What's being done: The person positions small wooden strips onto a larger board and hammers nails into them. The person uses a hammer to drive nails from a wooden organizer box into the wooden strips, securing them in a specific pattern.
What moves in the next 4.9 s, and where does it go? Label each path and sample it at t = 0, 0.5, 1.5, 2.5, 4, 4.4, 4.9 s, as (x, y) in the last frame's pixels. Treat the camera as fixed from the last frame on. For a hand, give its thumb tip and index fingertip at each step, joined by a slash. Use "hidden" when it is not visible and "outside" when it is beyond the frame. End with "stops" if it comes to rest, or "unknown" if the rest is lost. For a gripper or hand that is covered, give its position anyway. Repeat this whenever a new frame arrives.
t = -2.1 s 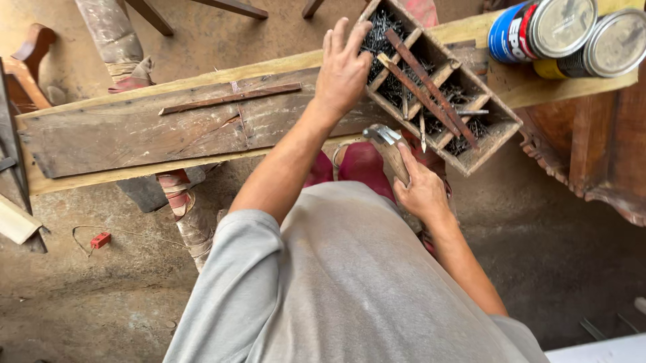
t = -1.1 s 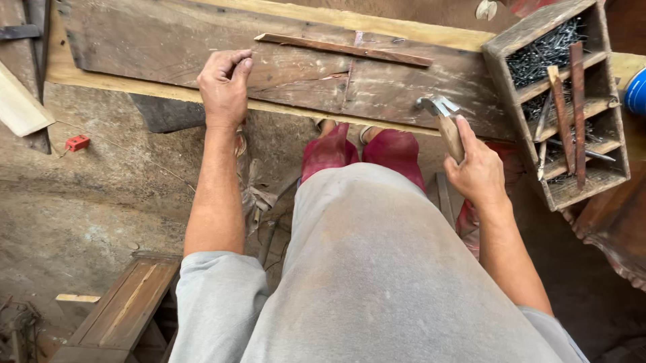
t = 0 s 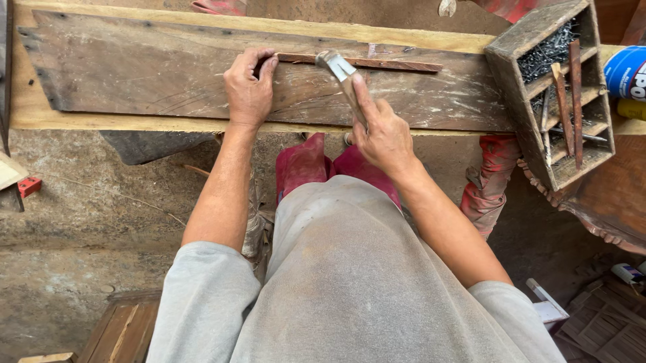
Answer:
claw hammer with wooden handle: (351, 93) (353, 89) (323, 83) (334, 81) (313, 88) (321, 100) (317, 89)
left hand: (273, 58)/(272, 53) (282, 53)/(281, 48) (283, 53)/(275, 39) (265, 61)/(263, 46) (270, 54)/(257, 46) (269, 54)/(254, 42) (265, 59)/(255, 52)
right hand: (355, 120)/(357, 80) (358, 118)/(363, 68) (336, 108)/(330, 64) (339, 112)/(343, 61) (334, 104)/(311, 69) (330, 105)/(318, 78) (329, 106)/(314, 70)

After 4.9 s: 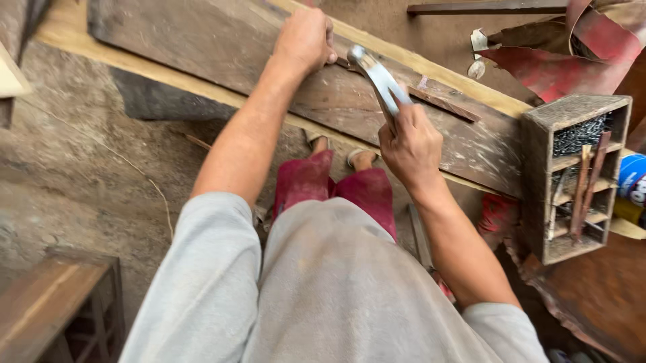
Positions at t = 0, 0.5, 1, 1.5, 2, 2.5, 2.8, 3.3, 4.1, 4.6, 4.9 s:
claw hammer with wooden handle: (388, 103) (385, 95) (436, 206) (450, 221) (448, 224) (461, 198) (460, 142) (463, 179) (467, 150) (496, 164) (471, 148)
small metal nail: hidden hidden hidden hidden hidden (473, 49) (449, 85) (456, 97) (451, 99) hidden hidden
left hand: (331, 56)/(325, 45) (334, 46)/(325, 35) (348, 49)/(346, 41) (538, 130)/(541, 127) (530, 118)/(526, 116) (463, 67)/(475, 55) (444, 84)/(446, 81) (452, 96)/(461, 95) (443, 98)/(471, 82) (436, 96)/(436, 91) (441, 99)/(437, 93)
right hand: (391, 122)/(395, 85) (395, 120)/(392, 79) (425, 218)/(460, 188) (441, 238)/(466, 209) (441, 241)/(462, 216) (444, 210)/(482, 187) (444, 162)/(484, 132) (446, 187)/(489, 165) (443, 166)/(496, 143) (466, 176)/(533, 166) (450, 167)/(507, 145)

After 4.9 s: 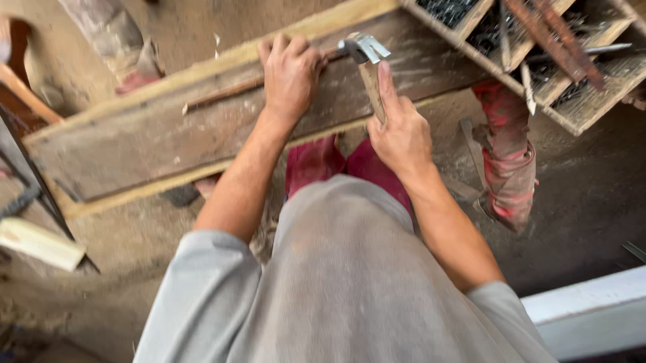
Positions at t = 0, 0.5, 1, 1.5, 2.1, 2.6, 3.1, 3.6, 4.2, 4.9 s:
claw hammer with wooden handle: (372, 87) (403, 71) (362, 90) (399, 73) (377, 75) (436, 124) (412, 104) (391, 95) (393, 89) (411, 39)
long thin wooden strip: hidden hidden hidden hidden hidden hidden hidden (225, 217) (225, 217) (148, 267)
left hand: (328, 61)/(320, 60) (325, 61)/(318, 61) (321, 59)/(316, 59) (319, 58)/(316, 60) (318, 46)/(310, 44) (330, 165)/(332, 153) (263, 176)/(251, 168) (252, 181)/(236, 164) (219, 232)/(208, 223) (149, 270)/(143, 258)
right hand: (380, 113)/(394, 58) (386, 112)/(411, 69) (370, 110)/(395, 67) (376, 104)/(404, 65) (363, 103)/(380, 64) (420, 142)/(449, 93) (411, 131)/(408, 85) (390, 134)/(374, 83) (384, 131)/(369, 76) (413, 82)/(405, 44)

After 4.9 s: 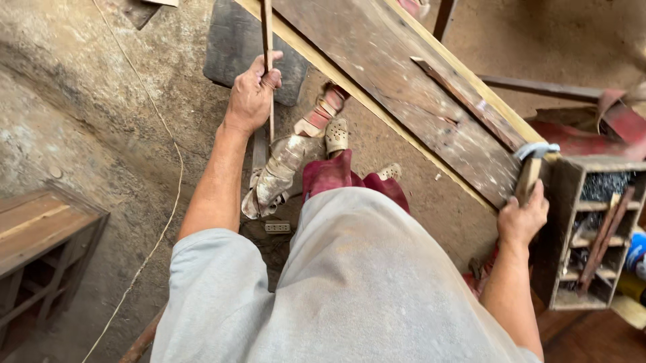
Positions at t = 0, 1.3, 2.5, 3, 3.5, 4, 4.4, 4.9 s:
long thin wooden strip: (268, 63) hidden (250, 157) (191, 178) (231, 129) (266, 133) (262, 134) (288, 126)
short pointed wooden strip, pale on one side: hidden hidden hidden (428, 141) (460, 141) (447, 136) (444, 141) (440, 136)
right hand: (512, 196)/(540, 179) (395, 204)/(388, 182) (378, 163)/(388, 165) (422, 138)/(421, 142) (452, 150)/(453, 138) (453, 157)/(465, 136) (452, 158)/(455, 150) (446, 161)/(453, 150)

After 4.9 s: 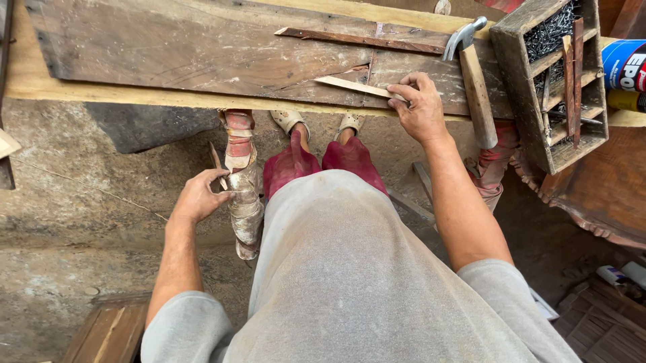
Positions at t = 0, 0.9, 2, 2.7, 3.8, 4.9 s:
claw hammer with wooden handle: (474, 86) (474, 86) (446, 97) (444, 115) (317, 79) (317, 91)
long thin wooden strip: (218, 166) (199, 147) stops
short pointed wooden strip, pale on one side: (365, 90) (206, 39) (173, 41) (173, 41) (190, 47) (193, 56)
left hand: (232, 194)/(227, 172) (224, 189)/(235, 173) (498, 41)/(491, 39) (475, 67)/(494, 57) (179, 51)/(180, 46) (192, 50)/(192, 46)
right hand: (390, 102)/(391, 88) (251, 69)/(246, 38) (438, 124)/(458, 89) (439, 134)/(456, 101) (323, 121)/(328, 95) (310, 121)/(313, 91)

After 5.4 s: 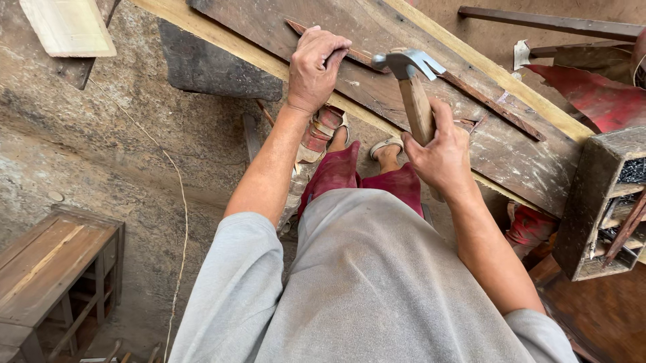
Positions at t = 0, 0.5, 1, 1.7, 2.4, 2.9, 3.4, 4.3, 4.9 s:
claw hammer with wooden handle: (418, 111) (386, 90) (384, 90) (400, 84) (388, 71) (401, 81) (409, 79) (401, 59) (396, 70)
left hand: (345, 48)/(346, 43) (345, 55)/(345, 21) (344, 57)/(348, 29) (343, 44)/(344, 38) (338, 37)/(335, 47) (334, 55)/(343, 47) (327, 63)/(331, 53) (324, 58)/(330, 49) (321, 50)/(325, 38)
right hand: (404, 135)/(426, 102) (393, 120)/(403, 65) (396, 126)/(403, 67) (406, 116)/(419, 59) (406, 95)/(398, 51) (399, 112)/(414, 73) (399, 104)/(416, 67) (414, 95)/(409, 51) (410, 101)/(410, 42)

